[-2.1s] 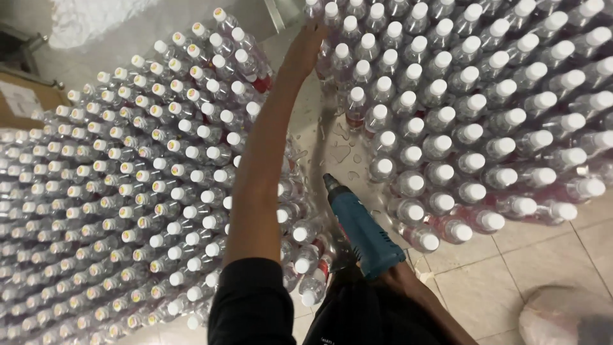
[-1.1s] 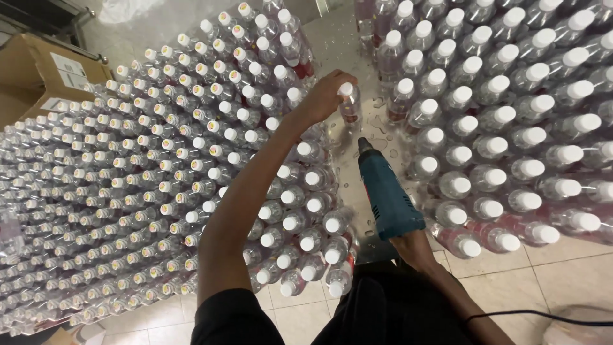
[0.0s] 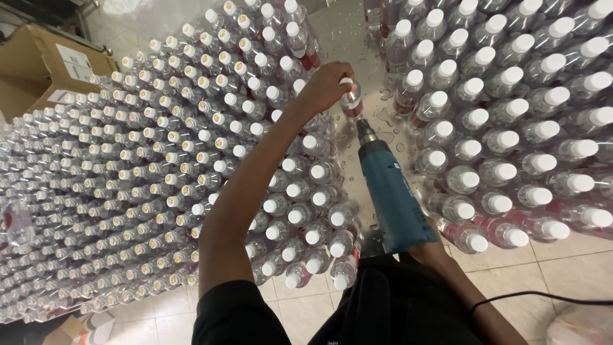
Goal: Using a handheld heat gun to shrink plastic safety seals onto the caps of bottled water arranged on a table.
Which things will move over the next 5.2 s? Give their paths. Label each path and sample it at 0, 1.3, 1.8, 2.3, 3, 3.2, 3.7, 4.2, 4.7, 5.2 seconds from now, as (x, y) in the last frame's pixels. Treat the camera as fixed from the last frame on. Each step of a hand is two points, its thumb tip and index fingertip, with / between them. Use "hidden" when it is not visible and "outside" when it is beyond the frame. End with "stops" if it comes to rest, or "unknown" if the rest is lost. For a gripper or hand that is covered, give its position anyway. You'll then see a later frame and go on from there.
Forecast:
blue heat gun: (393, 192) (384, 205) (381, 215) (387, 211) (393, 189) (389, 184) (386, 177) (379, 178) (384, 172) (386, 173)
white-capped water bottle: (351, 99) (347, 47) hidden hidden hidden hidden hidden hidden hidden outside
white-capped water bottle: hidden hidden hidden outside (362, 72) (359, 67) (359, 66) (357, 67) (357, 69) (355, 78)
left hand: (355, 84)/(351, 85) (347, 15)/(341, 19) unknown
right hand: (397, 226)/(398, 220) (397, 235)/(398, 216) (399, 249)/(398, 222) (400, 252)/(403, 218) (383, 253)/(392, 226) (404, 256)/(413, 230) (408, 265)/(419, 244) (405, 262)/(416, 246) (404, 259)/(417, 248) (401, 250)/(414, 243)

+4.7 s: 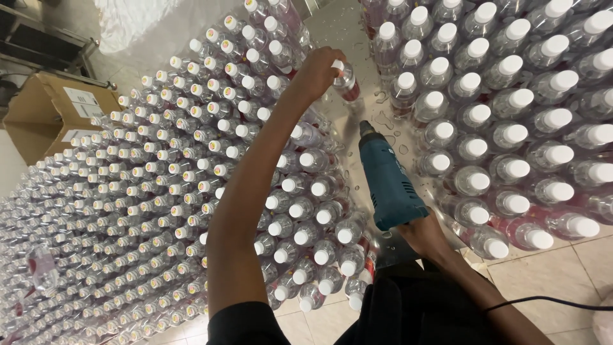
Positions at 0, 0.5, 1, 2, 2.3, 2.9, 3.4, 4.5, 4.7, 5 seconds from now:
blue heat gun: (389, 179) (391, 181) (390, 186) (388, 188) (390, 192) (385, 207) (385, 213) (399, 198) (398, 200) (391, 205)
white-capped water bottle: (346, 81) (344, 92) (343, 92) (343, 94) (339, 92) (308, 49) stops
white-capped water bottle: (387, 48) (387, 48) (387, 48) (387, 48) (387, 48) (387, 48) (388, 50) (348, 102) stops
left hand: (341, 72)/(346, 61) (336, 81)/(344, 68) (340, 78)/(334, 71) (333, 92)/(344, 72) (326, 85)/(332, 75) (284, 43)/(297, 34) (377, 68)/(408, 38) (345, 88)/(348, 82) (349, 83)/(349, 80) (343, 89)/(343, 82)
right hand: (421, 268)/(433, 255) (417, 259)/(429, 251) (424, 253)/(437, 250) (393, 229)/(408, 235) (396, 236)/(405, 226) (398, 243)/(399, 213) (397, 250)/(398, 218) (402, 243)/(404, 226) stops

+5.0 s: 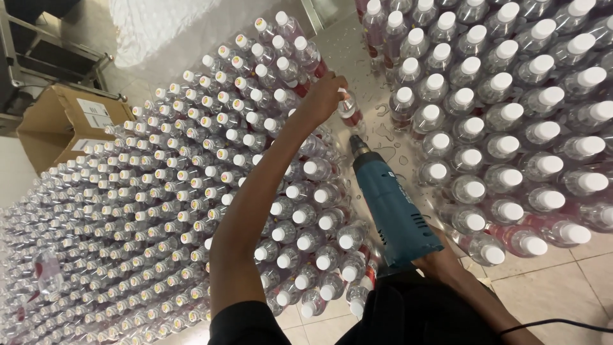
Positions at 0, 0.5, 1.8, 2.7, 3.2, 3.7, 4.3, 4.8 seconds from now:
blue heat gun: (392, 206) (396, 194) (388, 213) (392, 229) (398, 227) (420, 202) (404, 206) (400, 194)
white-capped water bottle: (349, 107) (350, 110) (311, 93) (306, 89) stops
white-capped water bottle: hidden hidden hidden (380, 26) (377, 65) (364, 107) (363, 111) (362, 113)
left hand: (346, 95)/(346, 89) (343, 100)/(353, 92) (303, 76)/(301, 74) (363, 27)/(388, 9) (369, 41)/(366, 49) (360, 95)/(369, 82) (369, 88)/(355, 90) (347, 100)/(366, 99)
right hand: (403, 241)/(404, 230) (400, 230)/(401, 224) (403, 252)/(404, 221) (409, 268)/(407, 237) (411, 266)/(412, 233) (419, 253)/(421, 232) (414, 246)/(420, 238) (406, 236)/(412, 228)

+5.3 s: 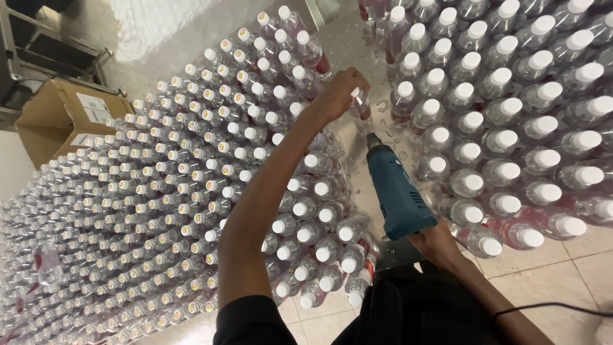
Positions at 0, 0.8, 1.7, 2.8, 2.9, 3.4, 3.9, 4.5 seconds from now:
blue heat gun: (397, 189) (394, 202) (390, 207) (414, 212) (415, 215) (412, 220) (401, 223) (411, 241)
white-capped water bottle: (360, 105) (348, 108) (320, 99) (320, 99) (320, 99) (320, 99) (320, 99) hidden
white-capped water bottle: (402, 103) (402, 103) (402, 103) (371, 124) (368, 125) (365, 126) (361, 131) (334, 120)
left hand: (360, 96)/(367, 89) (346, 98)/(348, 89) (366, 94)/(377, 79) (370, 119)/(379, 114) (372, 119)/(372, 111) (375, 123)/(373, 108) (361, 129)/(368, 112) (321, 118)/(338, 96)
right hand: (404, 227)/(409, 234) (408, 234)/(413, 233) (404, 245)/(412, 243) (435, 263)/(439, 256) (434, 263)/(438, 257) (415, 261)/(419, 255) (411, 263)/(414, 252) (423, 283)/(430, 240)

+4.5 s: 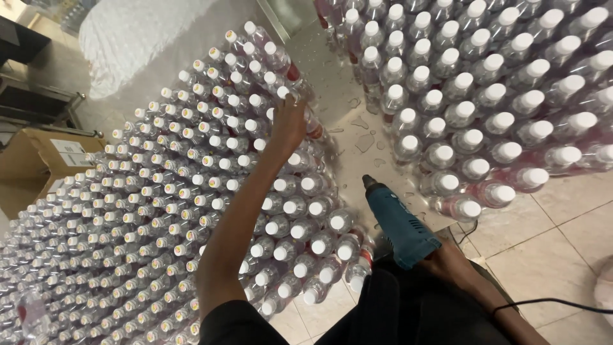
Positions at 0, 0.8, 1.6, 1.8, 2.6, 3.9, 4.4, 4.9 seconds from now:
blue heat gun: (399, 224) (435, 255) (435, 234) (435, 240) (422, 234) (420, 238) (431, 246) (457, 252)
white-capped water bottle: (393, 103) (378, 116) (363, 165) (364, 167) (362, 169) (337, 148) (319, 143) (319, 143)
white-capped water bottle: (403, 126) (403, 126) (403, 126) (403, 126) (403, 126) (403, 126) (403, 126) (380, 172)
left hand: (295, 120)/(308, 98) (372, 117)/(382, 102) (358, 154)/(361, 144) (362, 154)/(354, 149) (361, 155)/(355, 151) (325, 136)/(329, 125) (391, 138)/(400, 123) (380, 172)/(379, 165)
right hand: (417, 262)/(417, 221) (457, 290)/(449, 262) (456, 277)/(452, 266) (456, 278)/(454, 269) (439, 272)/(444, 270) (442, 277)/(445, 267) (455, 288)/(455, 271) (481, 295)/(476, 277)

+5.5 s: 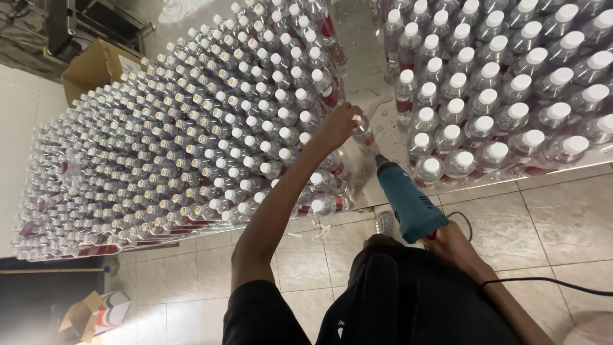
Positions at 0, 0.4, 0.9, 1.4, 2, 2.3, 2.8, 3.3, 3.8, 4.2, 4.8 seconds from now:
blue heat gun: (409, 201) (409, 201) (409, 206) (404, 206) (399, 203) (398, 207) (397, 217) (419, 213) (413, 214) (410, 211) (410, 216)
white-capped water bottle: (363, 131) (360, 134) (352, 134) (349, 131) (342, 125) (333, 103) stops
white-capped water bottle: (404, 92) (404, 92) (404, 92) (404, 92) (404, 92) (404, 92) (394, 77) (365, 122) (365, 131) (363, 135) (355, 139)
left hand: (361, 121)/(362, 115) (361, 123)/(358, 114) (355, 122)/(346, 119) (356, 117)/(345, 115) (340, 119)/(346, 108) (325, 102)/(334, 96) (402, 86)/(412, 86) (371, 121)/(372, 115) (371, 117)/(367, 112) (364, 120)/(367, 116) (357, 124)/(357, 117)
right hand: (418, 240)/(428, 240) (422, 236)/(431, 238) (424, 239)/(429, 235) (425, 238)/(424, 234) (409, 239)/(413, 231) (406, 243)/(411, 232) (405, 253)/(411, 233) (415, 245)/(417, 225) (422, 252)/(423, 234) (422, 250)/(425, 236) (427, 247)/(427, 237)

